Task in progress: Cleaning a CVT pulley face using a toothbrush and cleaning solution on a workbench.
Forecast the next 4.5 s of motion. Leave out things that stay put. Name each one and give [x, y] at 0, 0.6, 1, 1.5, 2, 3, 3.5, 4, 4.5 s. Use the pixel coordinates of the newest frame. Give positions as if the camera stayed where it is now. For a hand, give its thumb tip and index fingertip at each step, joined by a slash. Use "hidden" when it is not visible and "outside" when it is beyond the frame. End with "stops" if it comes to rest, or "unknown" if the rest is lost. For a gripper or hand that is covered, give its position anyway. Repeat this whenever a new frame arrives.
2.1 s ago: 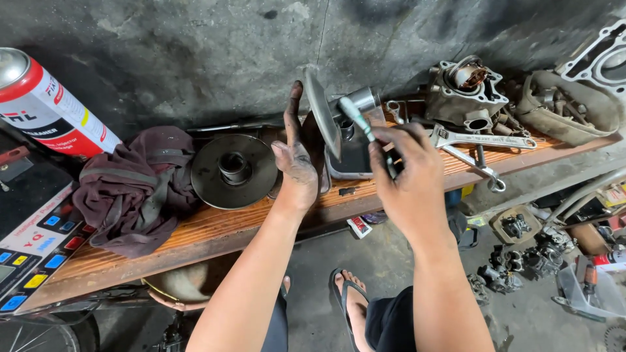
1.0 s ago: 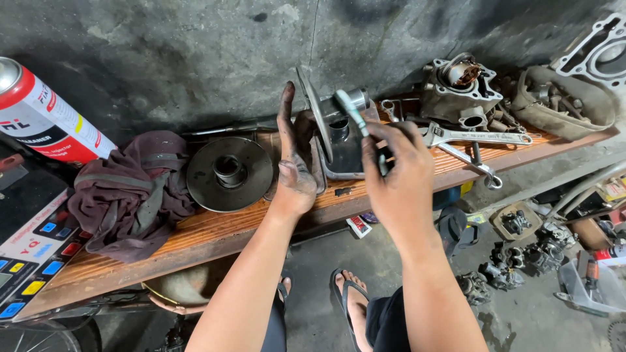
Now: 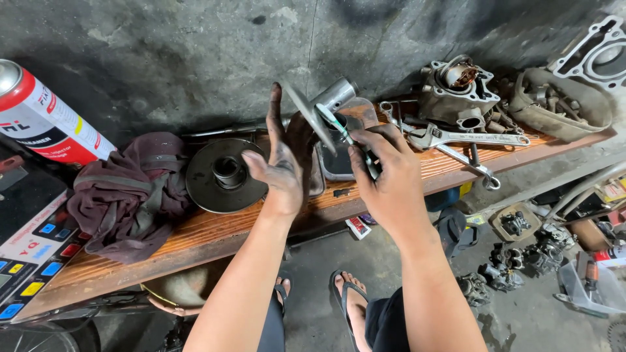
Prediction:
silver finned CVT pulley face: [312, 115] [318, 121] [317, 123] [314, 128] [299, 126] [289, 129] [289, 127] [290, 123] [316, 122]
green and white toothbrush: [348, 139] [355, 138] [381, 117] [372, 128] [354, 151] [362, 133] [377, 133] [384, 132] [402, 115]
left hand: [232, 160]/[273, 85] [213, 135]/[289, 97] [212, 132]/[289, 102] [218, 128]/[285, 110] [206, 128]/[273, 102] [217, 173]/[259, 87] [214, 156]/[264, 88] [225, 142]/[264, 84] [302, 199]/[277, 93]
right hand: [353, 148]/[351, 135] [360, 148]/[356, 132] [386, 129]/[385, 115] [373, 135]/[370, 125] [365, 158]/[361, 157] [370, 134]/[360, 128] [385, 134]/[375, 127] [391, 133]/[380, 126] [411, 115]/[395, 108]

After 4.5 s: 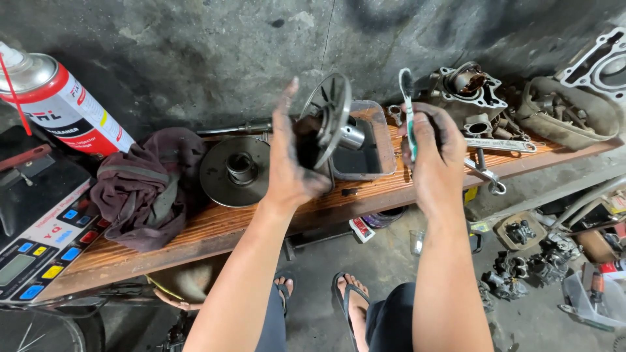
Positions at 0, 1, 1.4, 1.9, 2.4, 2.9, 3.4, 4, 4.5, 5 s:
silver finned CVT pulley face: [329, 121] [340, 115] [354, 104] [364, 105] [335, 123] [322, 133] [309, 130] [318, 134] [338, 148] [338, 156]
green and white toothbrush: [410, 117] [406, 126] [419, 123] [428, 129] [404, 131] [393, 134] [367, 150] [391, 134] [366, 123] [375, 125]
left hand: [313, 194]/[292, 93] [341, 200]/[374, 112] [355, 137]/[389, 114] [348, 175]/[299, 83] [337, 165]/[319, 101] [313, 176]/[298, 134] [290, 183]/[274, 145] [285, 189]/[269, 155] [287, 189]/[272, 158] [287, 188]/[272, 159]
right hand: [419, 118]/[404, 111] [383, 120]/[380, 140] [398, 105]/[389, 121] [403, 112]/[402, 129] [376, 122]/[370, 133] [364, 128]/[360, 136] [372, 154]/[377, 156] [385, 140]/[384, 139] [360, 124]/[357, 119] [371, 127]/[370, 125]

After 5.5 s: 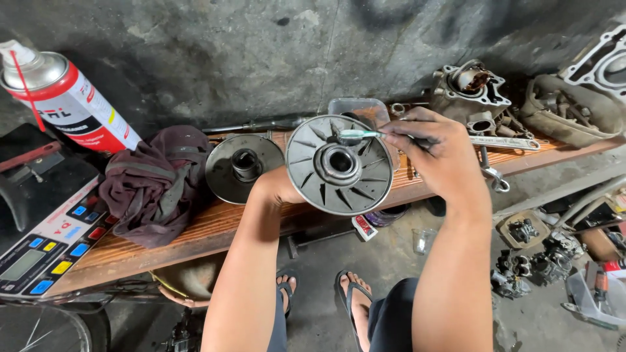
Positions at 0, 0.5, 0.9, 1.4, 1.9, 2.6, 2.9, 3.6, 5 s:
silver finned CVT pulley face: [339, 164] [336, 161] [327, 150] [332, 150] [335, 150] [327, 143] [327, 144] [324, 140] [345, 172]
green and white toothbrush: [386, 136] [399, 107] [385, 147] [386, 127] [395, 121] [387, 121] [398, 112] [387, 124] [383, 136]
left hand: [291, 184]/[277, 159] [288, 182]/[274, 160] [285, 182]/[272, 160] [289, 180]/[276, 161] [290, 178]/[278, 163] [286, 176]/[274, 165] [287, 176]/[275, 166] [285, 174]/[274, 168] [285, 172]/[277, 174]
right hand: [383, 136]/[382, 133] [396, 107]/[393, 104] [391, 161]/[392, 155] [384, 127]/[381, 123] [391, 121]/[386, 118] [381, 122]/[381, 118] [393, 111]/[390, 108] [383, 125]/[383, 122] [379, 137]/[376, 132]

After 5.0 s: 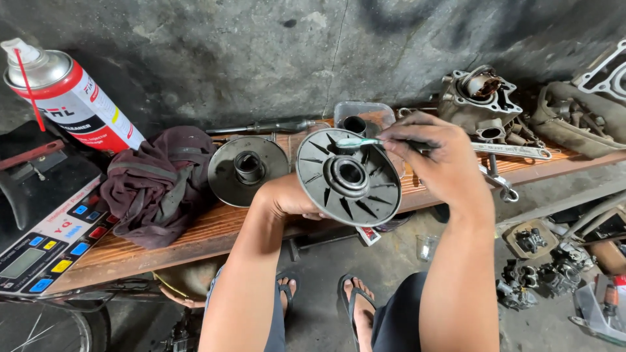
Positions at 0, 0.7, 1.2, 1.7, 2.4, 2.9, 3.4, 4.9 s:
silver finned CVT pulley face: [348, 177] [343, 177] [343, 176] [344, 149] [330, 137] [323, 131] [332, 136] [331, 124]
green and white toothbrush: [387, 143] [390, 133] [388, 132] [408, 147] [405, 136] [400, 133] [385, 123] [377, 143]
left hand: [287, 175]/[279, 177] [288, 173]/[281, 178] [323, 149]/[312, 161] [327, 146]/[316, 162] [314, 138]/[309, 153] [303, 133]/[301, 139] [316, 142]/[311, 155] [309, 133]/[309, 132]
right hand: [383, 144]/[380, 139] [382, 133]/[382, 130] [382, 134]/[381, 131] [398, 156]/[400, 152] [405, 142]/[399, 137] [395, 130]/[395, 126] [381, 126]/[382, 123] [375, 153]/[372, 142]

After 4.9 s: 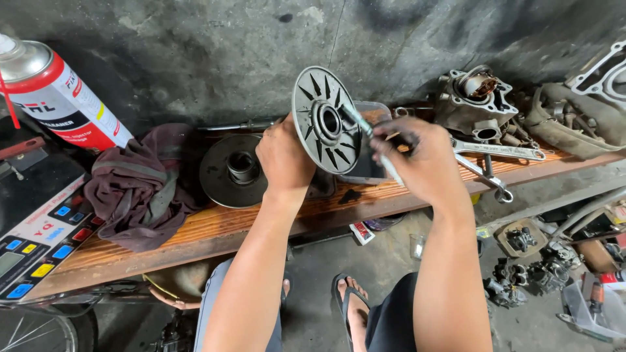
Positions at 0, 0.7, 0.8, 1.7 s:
silver finned CVT pulley face: [327, 120] [319, 118] [316, 117] [305, 118]
green and white toothbrush: [374, 140] [375, 143] [381, 147] [379, 158]
left hand: [305, 130]/[305, 129] [297, 117]/[296, 118] [294, 118]/[296, 119] [289, 126]/[279, 139]
right hand: [372, 150]/[368, 139] [372, 147]/[372, 139] [376, 142]/[377, 136] [368, 160]/[364, 158]

